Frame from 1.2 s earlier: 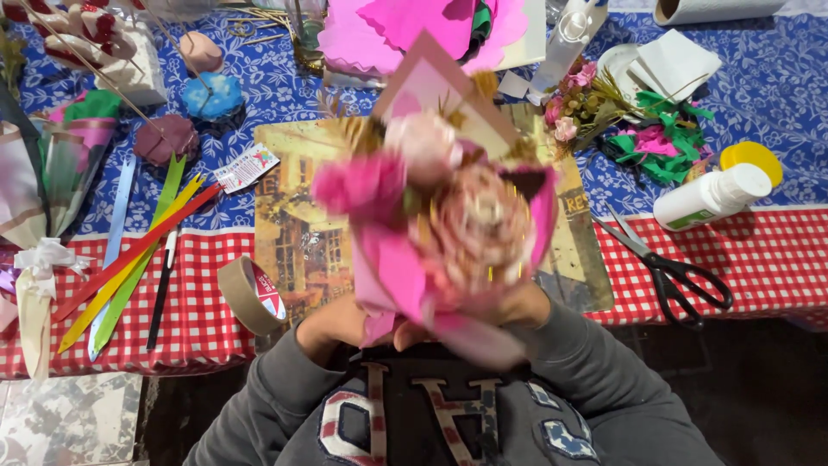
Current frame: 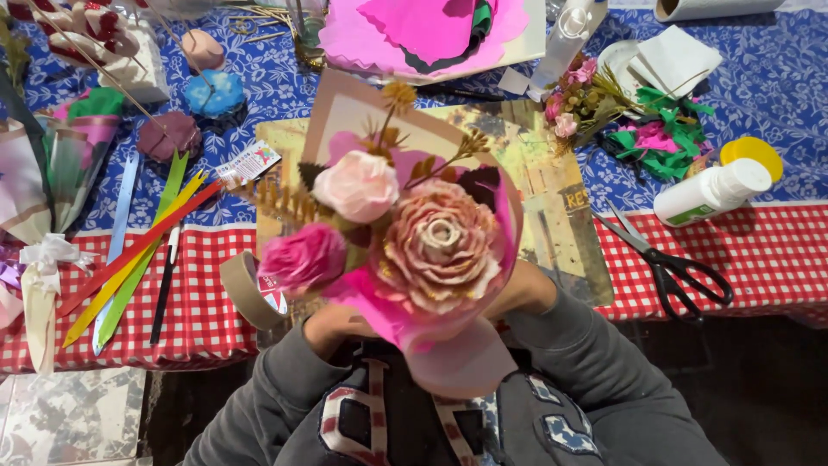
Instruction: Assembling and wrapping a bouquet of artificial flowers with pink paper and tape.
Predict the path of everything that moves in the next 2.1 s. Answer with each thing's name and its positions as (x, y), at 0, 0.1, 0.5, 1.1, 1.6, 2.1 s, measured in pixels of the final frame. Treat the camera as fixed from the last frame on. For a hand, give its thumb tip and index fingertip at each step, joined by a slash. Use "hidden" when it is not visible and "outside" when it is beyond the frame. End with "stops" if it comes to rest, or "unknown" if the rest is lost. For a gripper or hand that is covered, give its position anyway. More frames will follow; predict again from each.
artificial rose bouquet wrapped in pink paper: (404, 236) (417, 233) (443, 217) (462, 240) (465, 240) (475, 241)
left hand: (381, 334)/(396, 312) (382, 338)/(401, 312) (397, 328)/(415, 309) (389, 330)/(401, 345) (402, 340)/(416, 342) (409, 345)/(423, 340)
right hand: (476, 307)/(443, 227) (482, 303)/(448, 231) (483, 302)/(446, 258) (535, 95)/(497, 85) (496, 113)/(506, 92) (520, 95)/(530, 90)

